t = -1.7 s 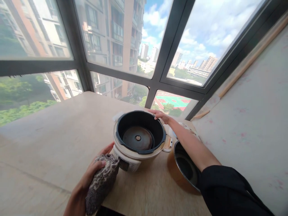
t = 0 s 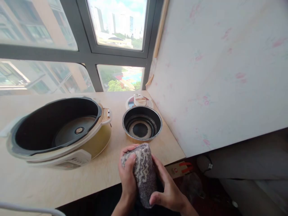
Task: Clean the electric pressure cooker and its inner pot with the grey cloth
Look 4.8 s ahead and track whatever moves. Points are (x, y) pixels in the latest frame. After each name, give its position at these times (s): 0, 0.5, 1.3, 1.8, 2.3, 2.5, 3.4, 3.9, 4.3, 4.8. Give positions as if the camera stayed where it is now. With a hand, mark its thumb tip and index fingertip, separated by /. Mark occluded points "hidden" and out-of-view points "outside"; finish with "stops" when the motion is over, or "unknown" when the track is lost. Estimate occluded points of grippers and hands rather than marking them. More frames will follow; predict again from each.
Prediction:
grey cloth: (143, 172) (168, 158) (171, 155) (172, 148) (177, 146) (176, 136) (148, 120) (137, 128) (149, 130) (141, 126)
left hand: (133, 154)/(133, 150) (149, 148)/(146, 136) (175, 165)/(163, 142) (181, 174)/(176, 144) (137, 148)/(133, 140) (131, 135)/(119, 129) (128, 123)/(127, 118) (125, 122)/(126, 117) (128, 125)/(122, 117) (128, 128)/(124, 116)
right hand: (151, 200)/(151, 154) (168, 158)/(171, 147) (171, 153)/(169, 143) (175, 151)/(171, 142) (180, 137)/(178, 134) (177, 130)/(179, 126) (140, 113)/(142, 112) (132, 130)/(130, 123) (155, 130)/(146, 135) (143, 125)/(138, 126)

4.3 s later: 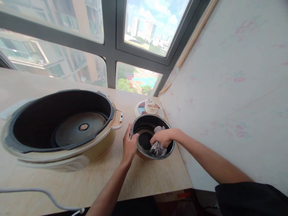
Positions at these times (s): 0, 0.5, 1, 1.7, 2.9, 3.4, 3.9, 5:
grey cloth: (158, 145) (148, 136) (141, 140) (151, 138) (150, 135) (151, 149) (156, 134) hidden
right hand: (165, 147)/(153, 148) (151, 136)/(145, 135) (142, 138)/(137, 133) (145, 131)/(148, 126) (145, 131)/(144, 124) (147, 152)/(137, 148) (149, 142)/(150, 143) unknown

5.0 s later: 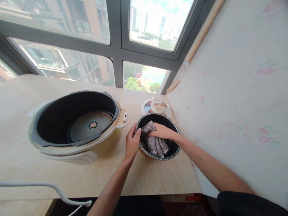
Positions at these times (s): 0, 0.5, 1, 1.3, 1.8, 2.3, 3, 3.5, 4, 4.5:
grey cloth: hidden (145, 128) (147, 140) (155, 148) (172, 136) (151, 126) (143, 127) (171, 132) (159, 136) (155, 148)
left hand: (140, 129)/(138, 122) (136, 127)/(139, 123) (136, 128)/(138, 123) (140, 132)/(136, 122) (140, 133)/(139, 121) (140, 133)/(140, 121) (142, 139)/(138, 123) (141, 138)/(138, 122) (142, 133)/(138, 122) (141, 132)/(137, 123)

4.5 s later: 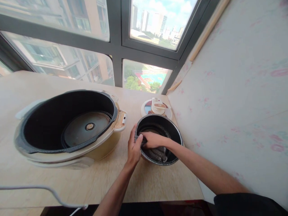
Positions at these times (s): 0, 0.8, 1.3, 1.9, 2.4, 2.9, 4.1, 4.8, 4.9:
grey cloth: (155, 152) (151, 133) (153, 151) (169, 158) (160, 142) (155, 149) hidden (148, 144) (148, 140)
copper and black inner pot: (158, 140) (159, 140) (159, 140) (160, 147) (160, 144) (160, 144) (159, 144) stops
left hand: (141, 135)/(137, 124) (142, 138)/(138, 123) (142, 140)/(137, 124) (140, 141)/(141, 124) (140, 142)/(139, 124) (141, 134)/(138, 125) stops
right hand: (144, 147)/(140, 141) (155, 135)/(152, 131) (144, 145)/(141, 139) (172, 156)/(163, 162) (160, 147)/(156, 148) (145, 144)/(144, 136) unknown

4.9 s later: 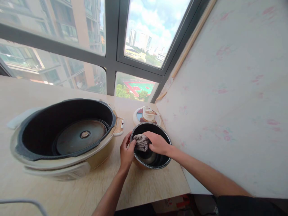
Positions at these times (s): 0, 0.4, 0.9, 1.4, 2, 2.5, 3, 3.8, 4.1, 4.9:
grey cloth: (142, 143) (159, 147) (145, 133) (139, 144) (152, 151) (139, 149) (150, 151) (185, 162) (189, 166) (169, 156)
left hand: (135, 140)/(133, 132) (134, 141)/(132, 132) (134, 141)/(133, 130) (135, 137)/(133, 131) (135, 139)/(133, 131) (135, 139)/(133, 132) (136, 138)/(134, 132) (156, 170)/(150, 170) (155, 160)/(151, 164) (151, 149)/(149, 151)
right hand: (148, 143)/(141, 138) (161, 140)/(164, 136) (147, 134)/(149, 128) (139, 154)/(137, 142) (157, 149)/(149, 145) (138, 145)/(132, 147) (153, 144)/(145, 144) (188, 161)/(186, 153) (191, 165)/(191, 158) (170, 153)/(171, 143)

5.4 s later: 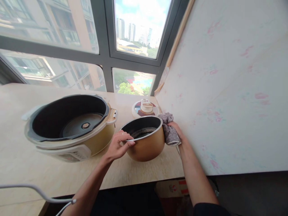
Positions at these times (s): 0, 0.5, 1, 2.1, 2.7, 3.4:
grey cloth: (170, 129) (171, 139) (170, 147) (167, 150) (170, 135) (170, 151)
copper and black inner pot: (144, 139) (142, 141) (143, 141) (142, 141) (147, 145) (141, 148)
left hand: (135, 141)/(133, 145) (132, 148)/(136, 150) (130, 147)/(140, 147) (151, 141)/(136, 148) (139, 141)/(129, 147) (159, 147)/(147, 151)
right hand: (167, 124)/(166, 123) (169, 133)/(168, 130) (170, 142)/(170, 137) (165, 145)/(168, 138) (167, 130)/(165, 128) (170, 147)/(170, 140)

